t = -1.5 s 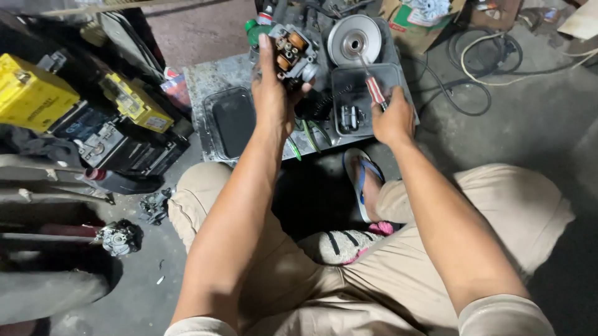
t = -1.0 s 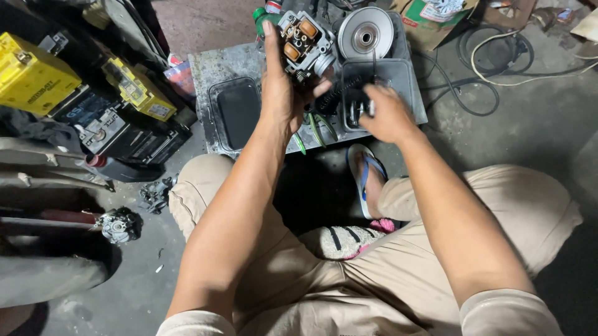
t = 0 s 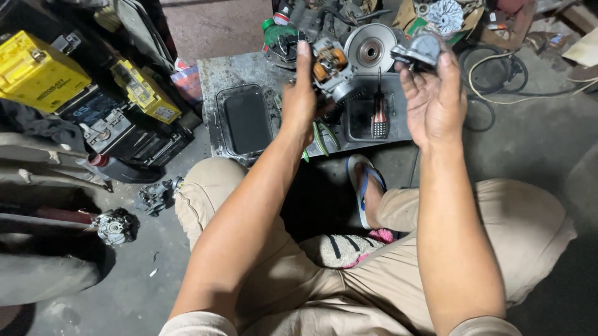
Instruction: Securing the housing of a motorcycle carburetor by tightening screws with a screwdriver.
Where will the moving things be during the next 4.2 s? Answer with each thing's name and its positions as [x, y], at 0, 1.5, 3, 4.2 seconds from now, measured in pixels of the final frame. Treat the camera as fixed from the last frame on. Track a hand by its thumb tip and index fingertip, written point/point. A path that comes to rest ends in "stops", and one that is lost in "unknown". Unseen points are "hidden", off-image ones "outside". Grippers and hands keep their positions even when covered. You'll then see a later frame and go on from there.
silver carburetor body: [332, 73] [334, 80] [342, 85] [349, 83]
silver float bowl cover: [420, 52] [349, 66] [348, 70] [350, 61]
left hand: [303, 48]/[317, 73] [300, 50]/[292, 81] [313, 43]/[297, 69] [339, 54]/[347, 60]
right hand: [444, 57]/[430, 43] [348, 93]/[377, 54] [343, 103]/[336, 61] [409, 120]/[409, 114]

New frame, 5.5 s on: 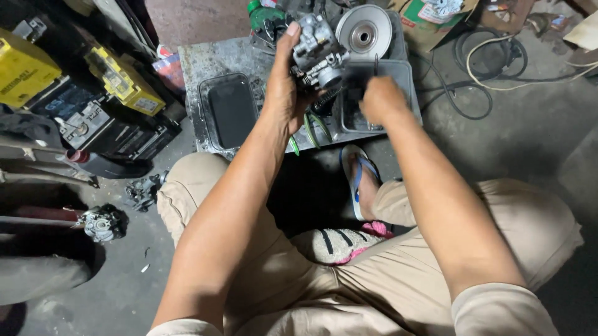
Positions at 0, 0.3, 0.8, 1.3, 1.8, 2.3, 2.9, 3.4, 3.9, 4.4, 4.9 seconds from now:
silver carburetor body: [320, 63] [321, 65] [319, 63] [321, 65] [316, 64] [321, 61] [310, 56] [318, 55] [320, 55] [321, 52] [317, 50]
small metal screw: hidden hidden hidden hidden hidden [356, 63] [344, 50] hidden hidden hidden hidden
left hand: [294, 30]/[310, 31] [299, 31]/[313, 29] [294, 30]/[303, 22] [297, 27]/[318, 29] [290, 30]/[310, 30] [297, 30]/[311, 26] [309, 39]/[279, 43] [302, 37]/[286, 48] [302, 36]/[287, 47] [301, 40]/[286, 44] [296, 35]/[282, 42]
right hand: [361, 104]/[374, 97] [365, 125]/[365, 120] [351, 128]/[351, 114] [351, 125]/[353, 116] [352, 107]/[354, 105] [365, 68]/[365, 59] [346, 54]/[349, 49] [391, 49]/[391, 49] [362, 137]/[380, 116] [395, 80]/[400, 81] [374, 119]/[384, 117]

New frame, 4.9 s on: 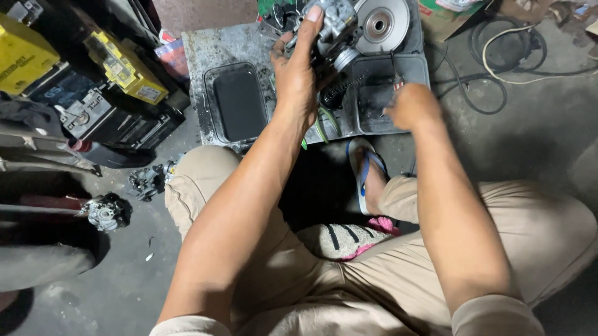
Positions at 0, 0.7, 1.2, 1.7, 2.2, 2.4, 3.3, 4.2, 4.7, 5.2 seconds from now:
silver carburetor body: [334, 41] [358, 74] [363, 88] [347, 67] [320, 43] [311, 40] [299, 29] [277, 11] stops
silver float bowl cover: [335, 18] [371, 61] [375, 81] [356, 54] [345, 44] [338, 38] [326, 30] [305, 22] [301, 20] [306, 17]
stars-and-stripes screwdriver: [397, 82] [397, 82] [397, 82] [400, 99] [436, 26] [423, 45] [416, 52] [420, 57] [414, 53] [423, 55]
small metal screw: hidden [376, 41] [365, 60] hidden hidden hidden hidden hidden hidden hidden
left hand: [313, 25]/[295, 31] [373, 63]/[327, 40] [374, 76]/[330, 47] [359, 46]/[331, 58] [345, 39]/[297, 36] [341, 39]/[290, 35] [336, 42]/[249, 31] [319, 38]/outside [312, 36]/outside [316, 31]/outside
right hand: [385, 112]/[396, 111] [377, 44]/[380, 29] [375, 65]/[363, 52] [396, 105]/[413, 95] [442, 43]/[444, 8] [441, 56]/[438, 18] [443, 15]/[443, 40] [474, 31]/[428, 80] [435, 41]/[425, 57] [419, 65]/[434, 44]

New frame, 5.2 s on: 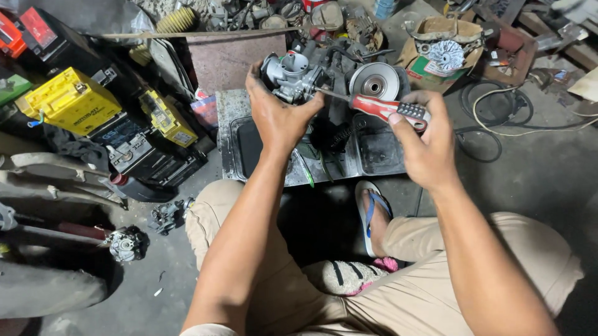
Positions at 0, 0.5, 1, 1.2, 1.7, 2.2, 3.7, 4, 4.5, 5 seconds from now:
silver carburetor body: [290, 77] [296, 86] [297, 84] [298, 83] [296, 74] [293, 73] [358, 100] [338, 97] [291, 86] [283, 79]
silver float bowl cover: [312, 82] [300, 73] [301, 70] [303, 70] [322, 80] [320, 78] hidden [341, 133] hidden hidden
stars-and-stripes screwdriver: [378, 106] [414, 94] [373, 106] [372, 106] [379, 112] [381, 112] [388, 110] [376, 110] [385, 131] [371, 140]
left hand: [319, 92]/[259, 65] [289, 71]/[274, 80] [289, 70]/[287, 76] [292, 71]/[278, 77] [317, 85]/[272, 67] [316, 85]/[267, 63] [356, 140]/[320, 66] [332, 101]/[314, 84] [306, 96]/[282, 75] [300, 101]/[270, 74]
right hand: [396, 116]/[406, 101] [433, 104]/[449, 88] [396, 115]/[409, 101] [394, 114]/[407, 102] [416, 99]/[413, 118] [399, 114]/[408, 106] [365, 130]/[371, 94] [369, 112]/[371, 99] [379, 137]/[392, 136] [311, 145]/[329, 139]

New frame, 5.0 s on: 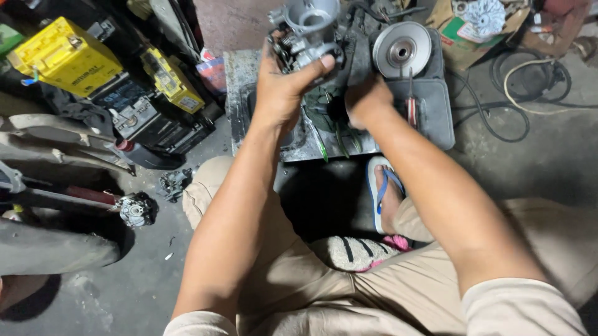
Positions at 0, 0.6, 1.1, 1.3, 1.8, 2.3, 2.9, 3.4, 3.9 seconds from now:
silver carburetor body: [308, 35] [315, 37] [312, 39] [315, 40] [297, 29] [313, 43] [328, 44] [336, 50] [321, 39]
silver float bowl cover: hidden hidden hidden hidden hidden [305, 84] [318, 88] [323, 93] [313, 84]
left hand: [328, 63]/[292, 30] [330, 65]/[299, 32] [326, 67]/[278, 36] [327, 68]/[295, 35] [314, 60]/[287, 30] [258, 28]/[272, 24] [279, 35]/[316, 32] [289, 38]/[320, 31] [270, 31]/[281, 34]
right hand: [332, 115]/[351, 109] [348, 128]/[360, 102] [327, 82]/[334, 82] [318, 75]/[320, 72] [330, 52]/[327, 38] outside outside outside [375, 32]/[369, 26]

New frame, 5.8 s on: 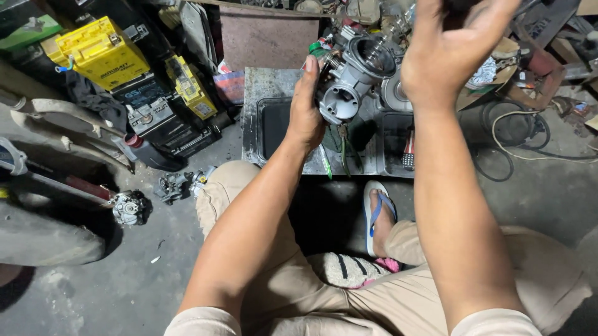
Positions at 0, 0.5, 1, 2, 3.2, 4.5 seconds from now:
silver carburetor body: [353, 79] [350, 93] [342, 106] [331, 93] [345, 86] [347, 85]
black round carburetor cap: hidden [381, 66] [377, 94] [355, 114] [364, 95] [363, 94]
left hand: [310, 60]/[341, 50] [320, 68]/[339, 72] [323, 72]/[348, 82] [365, 110]/[326, 89] [365, 95]/[324, 78] [366, 95]/[315, 81]

